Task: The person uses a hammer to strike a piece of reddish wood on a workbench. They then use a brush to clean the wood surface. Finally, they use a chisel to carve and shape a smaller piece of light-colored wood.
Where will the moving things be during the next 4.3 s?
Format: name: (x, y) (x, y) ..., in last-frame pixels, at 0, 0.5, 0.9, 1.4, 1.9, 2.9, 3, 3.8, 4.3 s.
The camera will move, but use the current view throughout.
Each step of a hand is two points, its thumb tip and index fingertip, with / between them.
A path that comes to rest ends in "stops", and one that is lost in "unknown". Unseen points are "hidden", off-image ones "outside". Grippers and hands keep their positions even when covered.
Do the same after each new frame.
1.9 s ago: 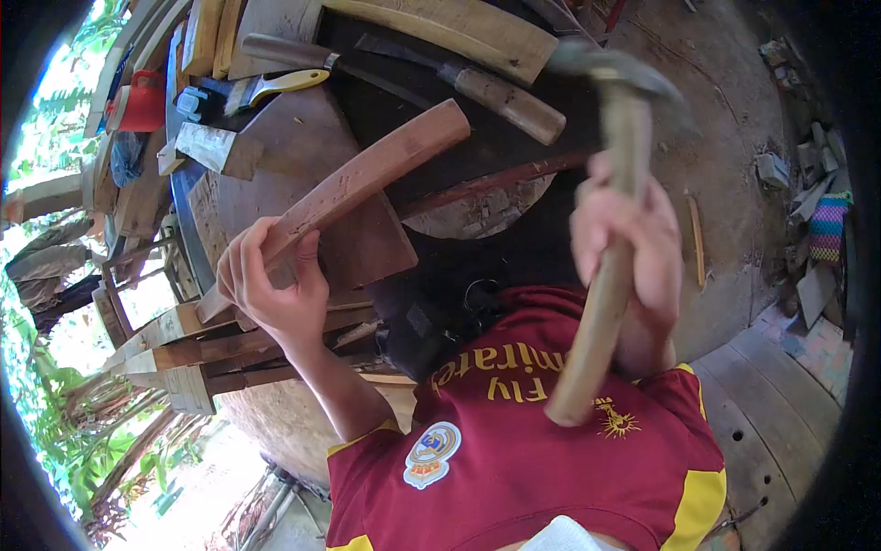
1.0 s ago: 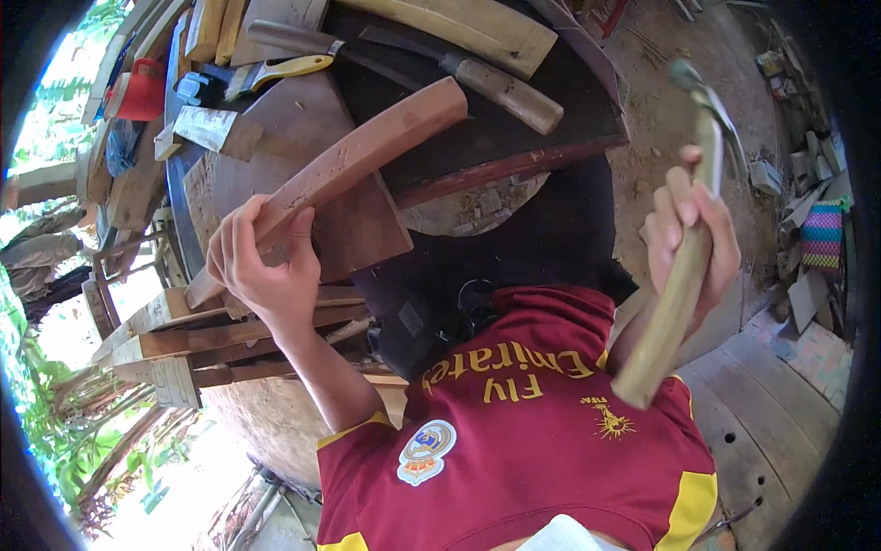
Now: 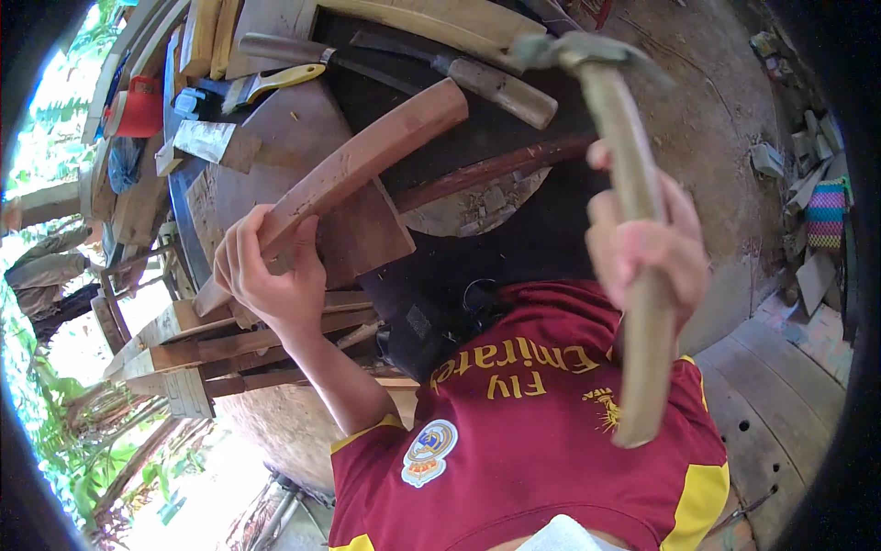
claw hammer with wooden handle: (633, 179) (585, 186) (677, 190) (676, 186) (657, 183) (673, 173) (673, 173) (667, 191) (654, 195)
reddish wooden plank: (335, 178) (334, 172) (332, 174) (333, 172) (335, 168) (343, 178) (345, 180) (356, 180) (356, 176)
left hand: (317, 211)/(269, 209) (314, 209)/(268, 208) (314, 209)/(268, 210) (312, 208)/(263, 206) (303, 205)/(262, 206) (330, 230)/(277, 191) stops
right hand: (638, 217)/(597, 154) (585, 259)/(544, 191) (665, 188)/(658, 135) (672, 180)/(650, 132) (652, 230)/(625, 158) (659, 228)/(637, 210) (666, 221)/(641, 209) (651, 191)/(629, 199) (629, 198)/(603, 205)

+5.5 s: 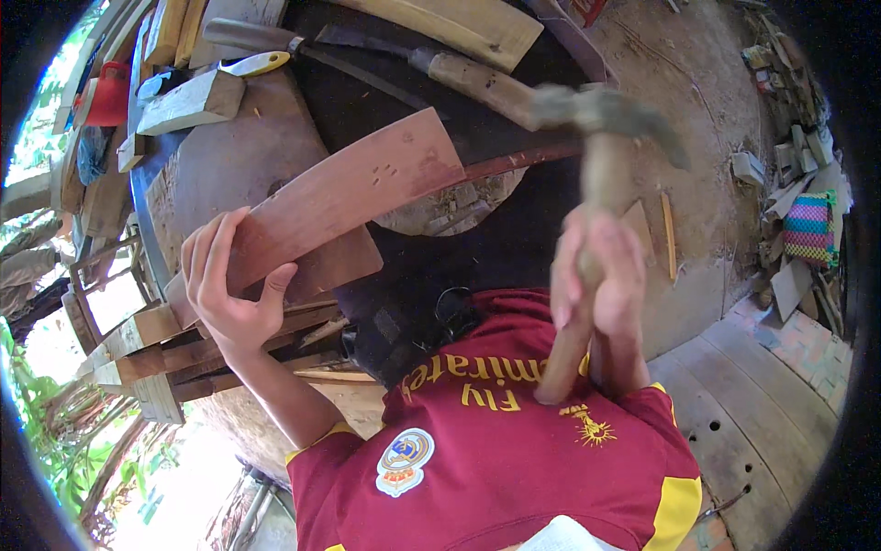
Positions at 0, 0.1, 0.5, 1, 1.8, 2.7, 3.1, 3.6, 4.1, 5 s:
claw hammer with wooden handle: (603, 200) (559, 209) (561, 196) (546, 194) (632, 187) (547, 185) (606, 175) (653, 188) (676, 188) (587, 205)
reddish wooden plank: (326, 202) (324, 207) (322, 207) (317, 211) (319, 207) (318, 210) (317, 210) (315, 214) (311, 200) (304, 197)
right hand: (596, 223)/(560, 241) (570, 233)/(552, 255) (580, 216)/(550, 235) (554, 231)/(536, 249) (610, 211)/(580, 227) (540, 226)/(530, 235) (581, 194)/(560, 206) (630, 194)/(606, 215) (643, 191)/(622, 203) (553, 241)/(555, 252)

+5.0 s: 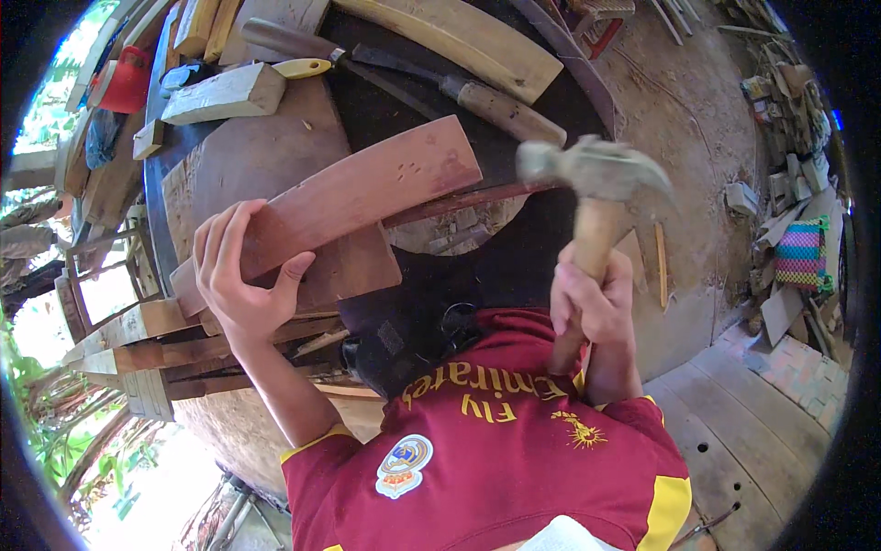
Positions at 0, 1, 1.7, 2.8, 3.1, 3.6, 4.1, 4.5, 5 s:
claw hammer with wooden handle: (595, 231) (681, 232) (642, 214) (617, 202) (572, 211) (571, 206) (579, 214) (645, 208) (637, 225)
left hand: (320, 249)/(256, 203) (291, 227)/(250, 209) (294, 234)/(254, 220) (295, 239)/(256, 223) (296, 240)/(256, 226) (297, 240)/(257, 225) (297, 239)/(256, 224) (296, 236)/(255, 222) (284, 218)/(252, 199)
right hand: (562, 262)/(563, 273) (698, 232)/(661, 227) (660, 186)/(620, 188) (634, 175)/(594, 197) (592, 171)/(564, 200) (584, 170)/(560, 203) (597, 184)/(566, 216) (672, 150)/(635, 170) (663, 202)/(614, 225)

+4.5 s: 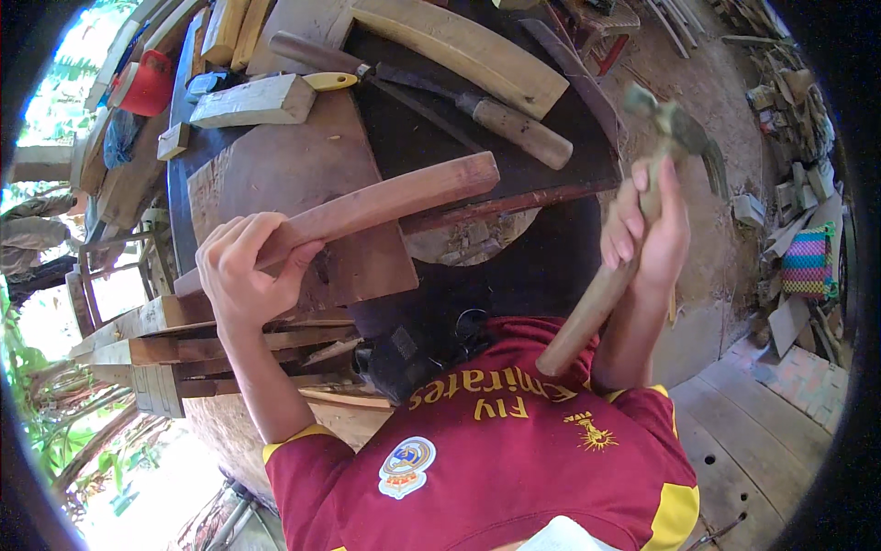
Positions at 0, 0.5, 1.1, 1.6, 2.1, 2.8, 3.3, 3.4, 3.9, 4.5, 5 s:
claw hammer with wooden handle: (644, 214) (638, 230) (642, 220) (636, 214) (658, 267) (616, 258) (654, 244) (612, 231) (627, 235) (604, 222) (645, 220)
reddish wooden plank: (341, 215) (347, 198) (362, 222) (363, 224) (335, 237) (364, 225) (360, 206) stops
left hand: (318, 240)/(280, 225) (307, 223)/(277, 204) (333, 276)/(306, 216) (331, 273)/(311, 215) (346, 265)/(316, 202) (340, 267)/(303, 207) (336, 251)/(294, 196) stops
right hand: (668, 158)/(634, 178) (661, 207)/(616, 232) (660, 172)/(619, 176) (629, 169)/(615, 169) (666, 221)/(657, 209) (599, 242)/(591, 231) (658, 199)/(638, 186) (598, 207)/(585, 198) (618, 206)/(598, 192) (618, 173)/(583, 186) (666, 159)/(628, 162)

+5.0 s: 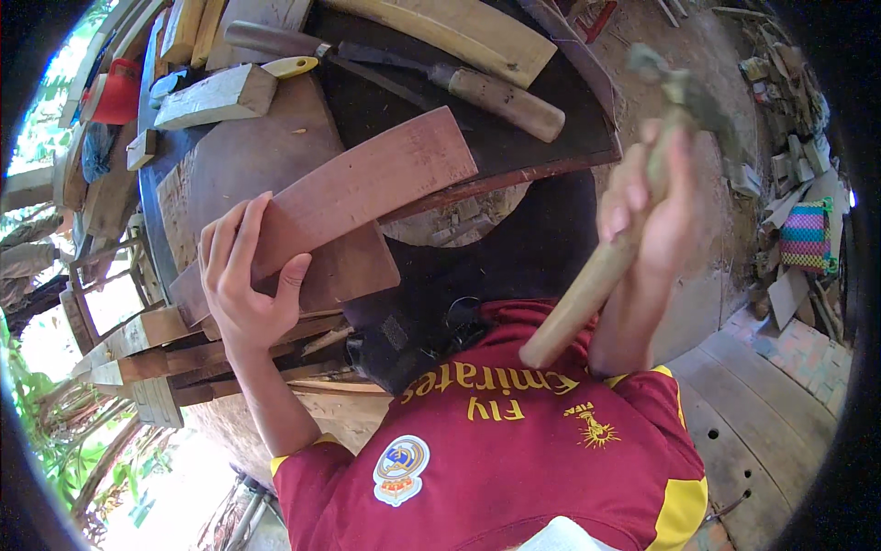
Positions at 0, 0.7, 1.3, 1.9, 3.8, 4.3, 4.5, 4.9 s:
claw hammer with wooden handle: (647, 200) (563, 226) (570, 222) (583, 220) (651, 221) (648, 218) (561, 215) (615, 214)
reddish wooden plank: (330, 198) (339, 215) (346, 215) (339, 217) (312, 208) stops
left hand: (310, 249)/(262, 194) (319, 265)/(265, 204) (315, 264)/(266, 206) (316, 264)/(266, 206) (303, 237)/(257, 231) (310, 232)/(255, 232) stops
right hand: (671, 132)/(627, 135) (575, 180)/(546, 204) (567, 182)/(538, 216) (584, 159)/(558, 190) (694, 163)/(661, 140) (693, 154)/(657, 132) (583, 161)/(541, 165) (657, 147)/(610, 134)

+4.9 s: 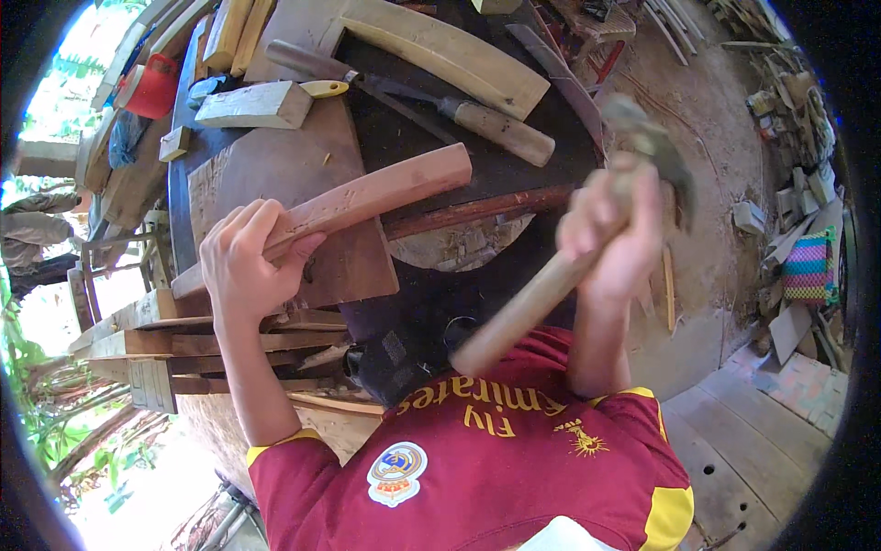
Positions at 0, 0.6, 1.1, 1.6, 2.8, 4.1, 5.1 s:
claw hammer with wooden handle: (599, 234) (556, 223) (562, 211) (540, 231) (586, 240) (587, 190) (630, 190)
right hand: (637, 171)/(595, 161) (578, 150)/(547, 172) (560, 142)/(541, 171) (564, 184)/(544, 198) (640, 165)/(608, 174) (596, 120)/(566, 157) (684, 80)/(631, 89)

